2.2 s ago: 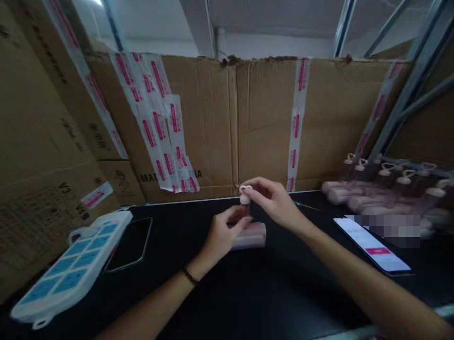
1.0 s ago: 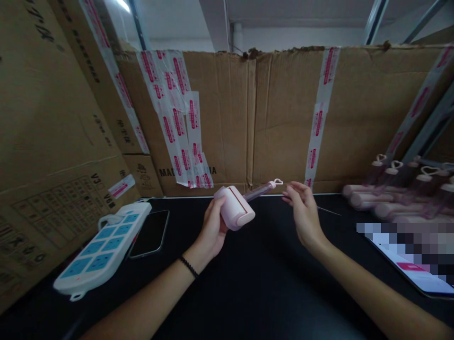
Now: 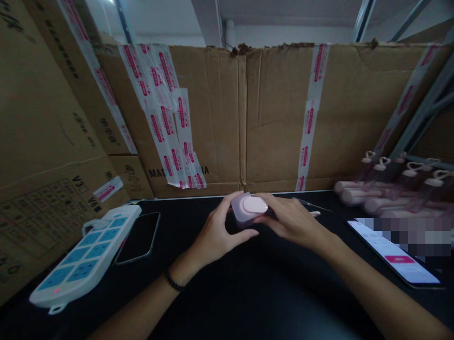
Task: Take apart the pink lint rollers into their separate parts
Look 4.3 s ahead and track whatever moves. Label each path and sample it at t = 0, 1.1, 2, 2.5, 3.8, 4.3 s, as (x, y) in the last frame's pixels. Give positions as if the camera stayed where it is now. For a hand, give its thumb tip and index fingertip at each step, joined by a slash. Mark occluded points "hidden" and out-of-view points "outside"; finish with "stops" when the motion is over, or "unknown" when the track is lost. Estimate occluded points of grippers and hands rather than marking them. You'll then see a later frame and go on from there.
pink roller frame with heart-loop handle: (258, 206) (283, 189) (276, 203) (270, 212) (266, 229) (257, 220)
translucent purple roller cover: (240, 213) (215, 205) stops
white adhesive roll: (244, 209) (267, 196) (246, 209) (245, 212) (250, 230) (241, 222)
left hand: (255, 231)/(247, 194) (211, 215)/(205, 205) (254, 222)/(247, 202) (236, 218)/(243, 203) (258, 234)/(257, 220) (254, 228)/(251, 214)
right hand: (256, 219)/(252, 202) (276, 199)/(273, 175) (263, 222)/(263, 189) (275, 223)/(269, 209) (271, 241)/(265, 230) (258, 235)/(252, 217)

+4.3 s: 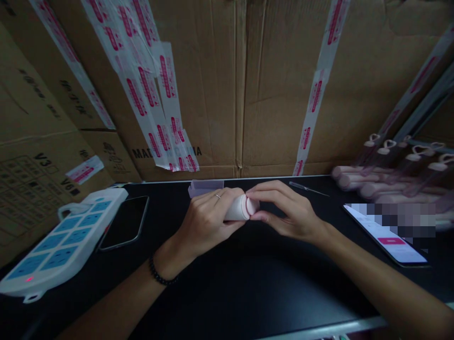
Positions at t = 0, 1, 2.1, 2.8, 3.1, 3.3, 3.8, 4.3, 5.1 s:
pink roller frame with heart-loop handle: (253, 205) (266, 210) (259, 213) (270, 198) (265, 200) (266, 201) (272, 212) (266, 202) (273, 216)
white adhesive roll: (235, 208) (243, 214) (240, 204) (244, 203) (240, 205) (242, 205) (248, 213) (240, 204) (250, 216)
round pink end cap: hidden hidden hidden (257, 198) (259, 200) (261, 202) (268, 213) (260, 202) (269, 216)
left hand: (249, 214)/(247, 198) (253, 219)/(252, 206) (223, 188)/(230, 180) (251, 217)/(254, 190) (242, 214)/(252, 190) (242, 212)/(252, 194) (245, 218)/(258, 201) (239, 212)/(251, 193) (245, 221)/(258, 204)
right hand: (254, 221)/(248, 202) (264, 223)/(262, 207) (254, 219)/(249, 202) (258, 215)/(257, 189) (265, 218)/(259, 191) (271, 214)/(263, 197) (275, 222)/(270, 207) (269, 215)/(260, 198) (276, 225)/(268, 215)

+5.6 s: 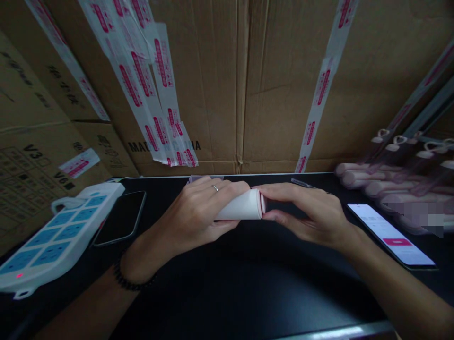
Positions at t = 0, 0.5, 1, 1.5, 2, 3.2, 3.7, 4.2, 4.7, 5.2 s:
pink roller frame with heart-loop handle: (264, 204) (263, 198) (249, 198) (244, 190) (247, 191) (267, 187) (263, 190) (275, 191) stops
white adhesive roll: (238, 206) (235, 195) (227, 192) (220, 191) (225, 194) (211, 182) (223, 186) (233, 192) (237, 202) (240, 202)
round pink end cap: (260, 204) (258, 189) (219, 226) (219, 223) (219, 226) (227, 197) (250, 189) (261, 193) (266, 205) (268, 203)
left hand: (236, 214)/(247, 193) (242, 208)/(246, 179) (243, 181)/(239, 172) (233, 176)/(233, 174) (238, 177)/(239, 180) (216, 177)/(208, 172) (217, 179)/(213, 175) (229, 188)/(222, 188) (237, 201)/(227, 196) (242, 205)/(228, 198)
right hand: (268, 217)/(258, 200) (262, 214)/(260, 180) (253, 207)/(256, 159) (235, 237)/(233, 221) (242, 225)/(235, 230) (255, 211)/(256, 211) (256, 210)/(252, 197) (261, 201)/(248, 178) (266, 215)/(252, 193) (265, 215)/(252, 192)

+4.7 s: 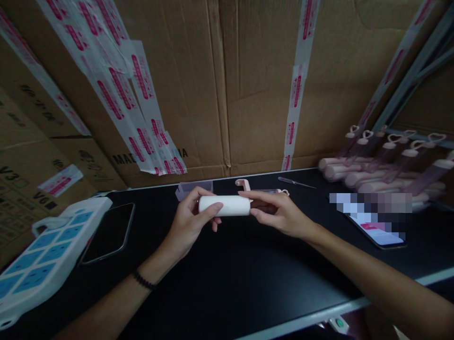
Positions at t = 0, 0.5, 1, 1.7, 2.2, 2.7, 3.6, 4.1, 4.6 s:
white adhesive roll: (224, 206) (227, 206) (223, 204) (206, 189) (214, 194) (229, 203) stops
round pink end cap: (250, 206) (251, 204) (253, 196) (249, 230) stops
left hand: (223, 205)/(214, 201) (229, 208)/(215, 203) (221, 198)/(218, 204) (203, 191)/(209, 189) (217, 199)/(209, 179) (229, 214)/(222, 184) (223, 212)/(222, 193) (223, 213)/(223, 194) (227, 212)/(222, 195)
right hand: (252, 215)/(238, 195) (252, 215)/(239, 195) (253, 192)/(244, 182) (244, 224)/(241, 228) (228, 234)/(226, 205) (248, 208)/(243, 190) (253, 210)/(244, 188) (252, 211)/(243, 193) (252, 197)/(242, 187)

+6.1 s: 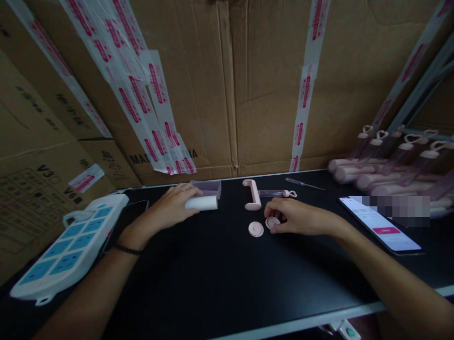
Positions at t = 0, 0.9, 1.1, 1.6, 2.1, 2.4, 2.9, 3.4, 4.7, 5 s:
pink roller frame with heart-loop handle: (261, 194) (261, 194) (261, 194) (261, 194) (261, 194) (259, 193) (268, 198) (257, 217) (252, 233) (251, 234)
round pink end cap: (256, 229) (241, 231) (213, 226) (183, 219) stops
round pink end cap: (272, 223) (267, 224) (244, 228) (223, 225) (201, 221) stops
clear-handled screwdriver: (303, 183) (303, 183) (303, 183) (303, 183) (303, 183) (303, 183) (303, 183) (303, 183) (327, 170) (332, 208)
left hand: (197, 210)/(205, 197) (239, 237)/(242, 241) (209, 229)/(211, 235) (177, 217)/(181, 225) (200, 207)/(202, 209) (225, 211)/(229, 211) (260, 220)/(253, 185) (255, 224)/(259, 213) (252, 241)/(255, 230) (254, 250)/(258, 228)
right hand: (273, 231)/(267, 221) (268, 231)/(263, 222) (245, 236)/(241, 228) (195, 228)/(196, 217) (264, 190)/(260, 183) (270, 197)/(268, 194) (257, 211)/(253, 199) (254, 230)/(250, 206) (331, 164)/(341, 153) (349, 202)/(353, 200)

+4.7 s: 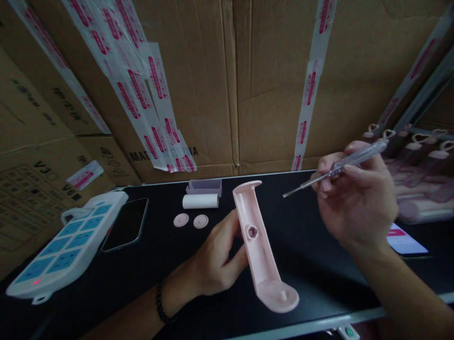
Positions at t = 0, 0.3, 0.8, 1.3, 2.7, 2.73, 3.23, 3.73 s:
pink roller frame with heart-loop handle: (255, 234) (254, 235) (259, 239) (263, 243) stops
clear-handled screwdriver: (337, 169) (344, 211) (345, 218) (341, 218) (343, 222) stops
left hand: (255, 242)/(258, 231) (257, 252)/(260, 229) (260, 292)/(270, 229) (261, 272)/(268, 244) (249, 250)/(260, 245) (249, 250)/(260, 245) (249, 249)/(258, 247) (252, 251)/(260, 247)
right hand: (341, 163)/(352, 151) (364, 204)/(368, 203) (355, 211)/(363, 207) (343, 215)/(354, 213) (363, 218)/(370, 210) (364, 218)/(370, 211) (362, 217)/(370, 209) (358, 217)/(366, 209)

